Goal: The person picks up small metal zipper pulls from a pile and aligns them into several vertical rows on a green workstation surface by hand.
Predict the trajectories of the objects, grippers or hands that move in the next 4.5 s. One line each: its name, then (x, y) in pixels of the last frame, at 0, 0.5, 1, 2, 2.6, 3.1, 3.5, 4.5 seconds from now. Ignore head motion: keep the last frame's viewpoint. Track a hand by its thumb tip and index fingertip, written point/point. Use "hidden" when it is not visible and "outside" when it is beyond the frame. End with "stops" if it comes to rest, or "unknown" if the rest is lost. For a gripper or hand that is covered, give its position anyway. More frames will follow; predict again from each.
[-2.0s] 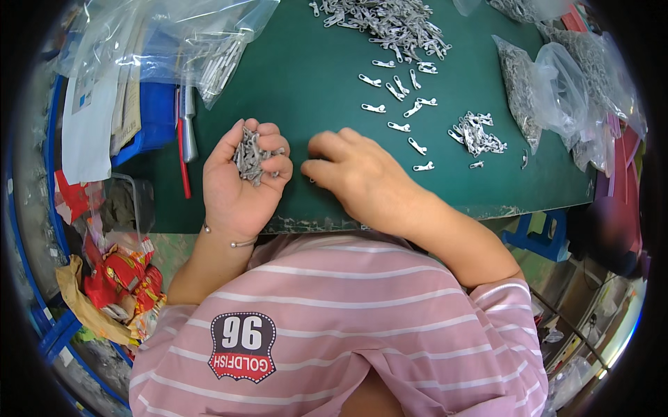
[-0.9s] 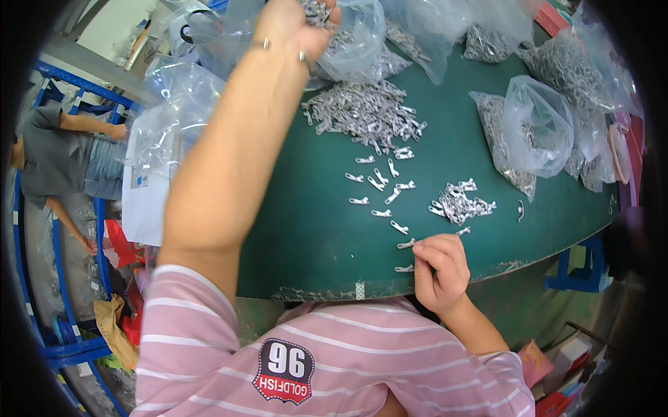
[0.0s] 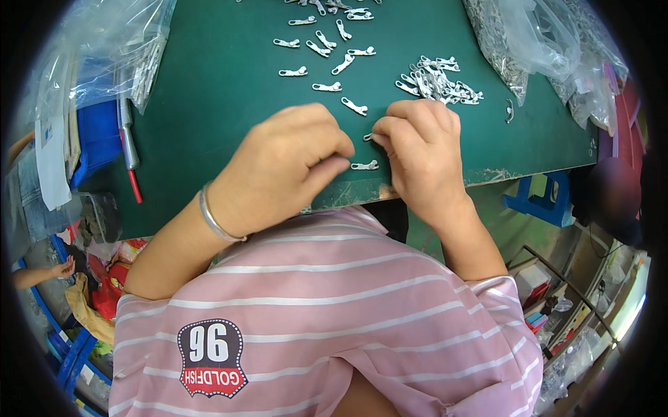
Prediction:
metal zipper pull: (364, 165) (336, 156) (307, 156) stops
metal zipper pull: (372, 137) (373, 141) (312, 133) (312, 133) (312, 133) (312, 133) (316, 139) (318, 138)
metal zipper pull: (354, 106) (354, 106) (352, 104) (425, 104) hidden hidden hidden hidden
metal zipper pull: (342, 65) (342, 65) (342, 65) (342, 65) (342, 65) (341, 65) (332, 100) (330, 110)
left hand: (337, 160)/(346, 149) (322, 161)/(325, 154) (270, 161)/(275, 149) (289, 170)/(289, 160) (303, 161)/(304, 147) (290, 143)/(295, 119) (302, 152)/(312, 133) (291, 150)/(297, 129)
right hand: (383, 142)/(380, 129) (386, 146)/(380, 129) (361, 116)/(360, 106) (428, 120)/(432, 106) (347, 119)/(333, 103) (367, 82)/(350, 67) (353, 105)/(350, 92) (335, 60)/(330, 49)

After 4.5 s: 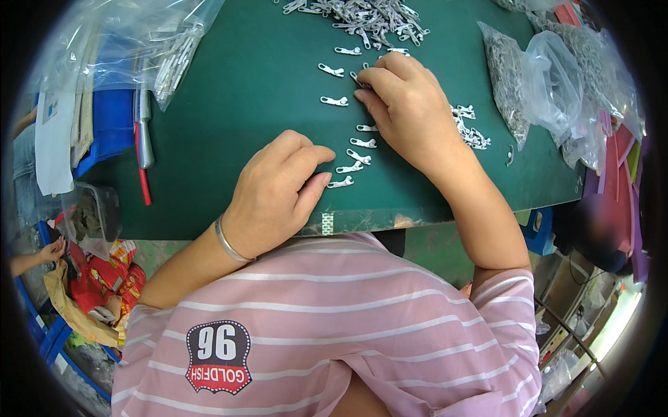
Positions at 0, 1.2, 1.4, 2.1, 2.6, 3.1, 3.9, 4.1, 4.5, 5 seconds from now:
metal zipper pull: (340, 182) (340, 182) (340, 182) (340, 182) (339, 183) (343, 197) stops
metal zipper pull: (359, 157) (359, 157) (359, 157) (359, 157) (359, 157) (359, 157) (359, 157) (359, 157) (353, 171) (353, 170)
metal zipper pull: (359, 80) (367, 105) stops
metal zipper pull: (348, 50) (344, 53) (352, 61) (349, 84) stops
left hand: (317, 174)/(327, 155) (293, 116)/(294, 99) (293, 119)/(296, 98) (291, 176)/(298, 163) (315, 205)/(324, 184) (326, 198)/(334, 188) (318, 198)/(329, 186) stops
right hand: (368, 93)/(366, 82) (361, 53)/(358, 49) (367, 70)/(363, 61) (384, 147)/(377, 132) (358, 193)/(353, 180) (357, 199)/(356, 190) (367, 196)/(359, 182) (365, 195)/(359, 181) (370, 172)/(365, 158) (375, 152)/(367, 138)

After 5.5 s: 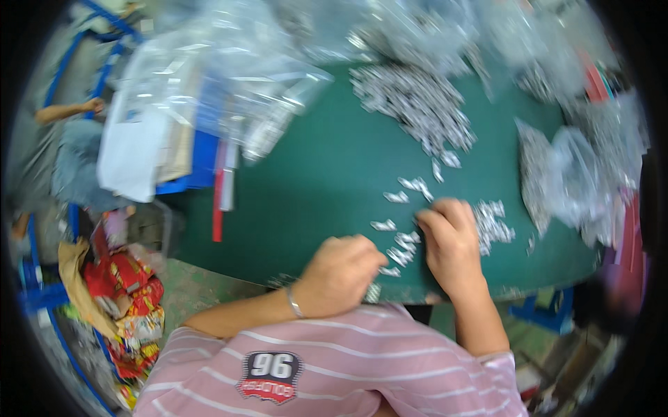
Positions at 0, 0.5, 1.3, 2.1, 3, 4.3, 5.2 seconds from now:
metal zipper pull: hidden hidden hidden hidden (418, 213) (416, 222) (406, 226)
metal zipper pull: (396, 197) (396, 197) (396, 197) (396, 197) (396, 197) (396, 197) (411, 213)
left hand: (373, 270)/(383, 264) (389, 252)/(391, 249) (415, 242)/(414, 244) (404, 252)/(404, 245) (368, 256)/(375, 250) (371, 226)/(376, 214) (372, 222)/(379, 211)
right hand: (427, 227)/(423, 215) (437, 215)/(439, 213) (449, 208)/(448, 201) (445, 212)/(444, 211) (423, 216)/(426, 213) (417, 224)/(420, 220) (418, 211)/(418, 206)

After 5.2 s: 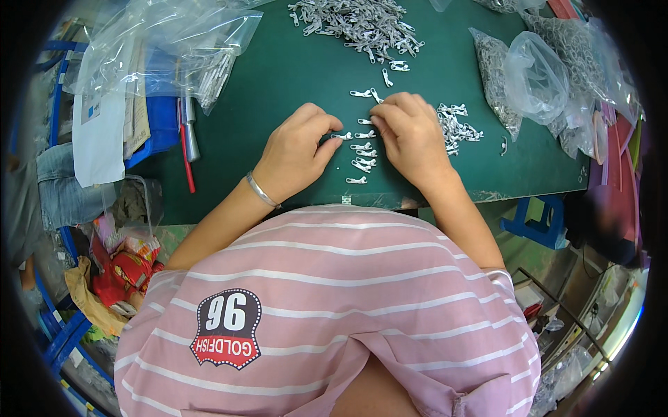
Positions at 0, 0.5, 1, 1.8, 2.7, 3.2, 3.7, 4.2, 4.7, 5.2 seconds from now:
metal zipper pull: (376, 96) (376, 96) (372, 112) (377, 113) (377, 113) (377, 113) (377, 113) (364, 113) (349, 109) (350, 111)
metal zipper pull: (360, 93) (360, 93) (359, 107) (358, 109) (356, 107) (381, 98) hidden hidden hidden hidden
metal zipper pull: (387, 77) (387, 77) (387, 77) (382, 106) (384, 106) (383, 106) (382, 107) (367, 104) stops
metal zipper pull: (400, 68) (400, 68) (400, 68) (400, 68) (400, 68) (400, 68) (400, 68) (400, 68) (396, 78) (393, 91)
left hand: (333, 138)/(337, 126) (328, 129)/(331, 120) (347, 113)/(351, 101) (345, 108)/(346, 103) (309, 109)/(308, 99) (306, 111)/(306, 101) (352, 111)/(362, 100) (351, 110)/(353, 107) (334, 104)/(336, 100) (334, 104)/(335, 101)
right hand: (377, 120)/(375, 115) (405, 93)/(405, 87) (385, 116)/(387, 113) (387, 113)/(386, 103) (392, 102)/(387, 95) (391, 102)/(389, 96) (401, 120)/(397, 109) (385, 109)/(375, 103) (402, 83)/(399, 78) (400, 95)/(398, 89)

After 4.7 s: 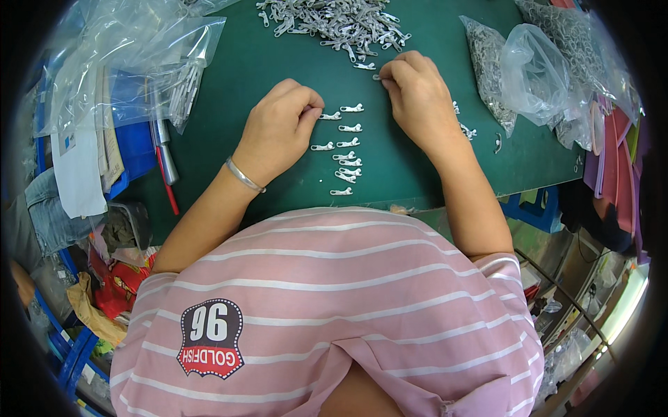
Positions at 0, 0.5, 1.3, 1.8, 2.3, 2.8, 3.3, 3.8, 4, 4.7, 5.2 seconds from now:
metal zipper pull: (380, 77) (377, 91) (365, 101) stops
metal zipper pull: (364, 66) (364, 66) outside hidden hidden hidden hidden hidden hidden hidden hidden
metal zipper pull: hidden hidden hidden hidden (386, 47) (393, 81) (393, 83) (387, 77) stops
left hand: (314, 109)/(316, 105) (314, 109)/(314, 105) (318, 111)/(316, 111) (315, 108)/(313, 108) (315, 109)/(312, 105) (315, 109)/(313, 106) (314, 108)/(312, 105) (315, 109)/(312, 106) (314, 108)/(312, 105) (351, 77)/(350, 70) (347, 75)/(345, 70)
right hand: (387, 81)/(383, 75) (385, 94)/(382, 88) outside unknown

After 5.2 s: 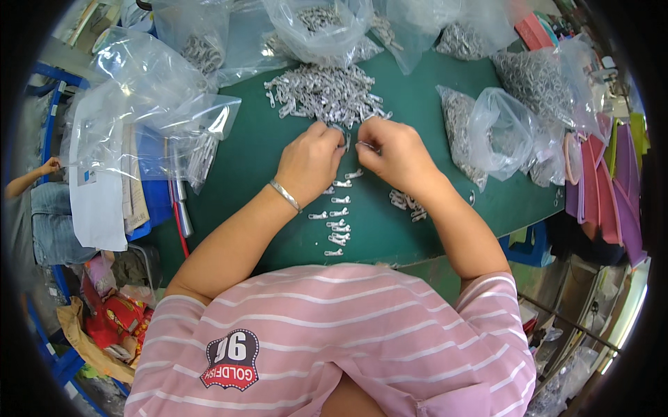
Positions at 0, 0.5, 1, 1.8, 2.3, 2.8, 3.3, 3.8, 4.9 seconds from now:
metal zipper pull: (372, 150) (372, 150) (370, 153) (352, 162) outside hidden hidden hidden hidden
metal zipper pull: hidden (348, 138) (348, 138) (348, 138) (348, 138) (332, 146) (363, 147) stops
left hand: (338, 149)/(337, 145) (336, 145)/(333, 144) (325, 147)/(329, 139) (345, 168)/(346, 160) (317, 148)/(317, 139) (301, 150)/(301, 141) (316, 159)/(318, 150) (307, 167)/(310, 160) (305, 167)/(306, 160)
right hand: (361, 147)/(364, 142) outside (374, 156)/(373, 151) (360, 169)/(361, 163) outside (364, 159)/(339, 147) (363, 153)/(362, 145) (391, 148)/(388, 140) (356, 139)/(349, 136)

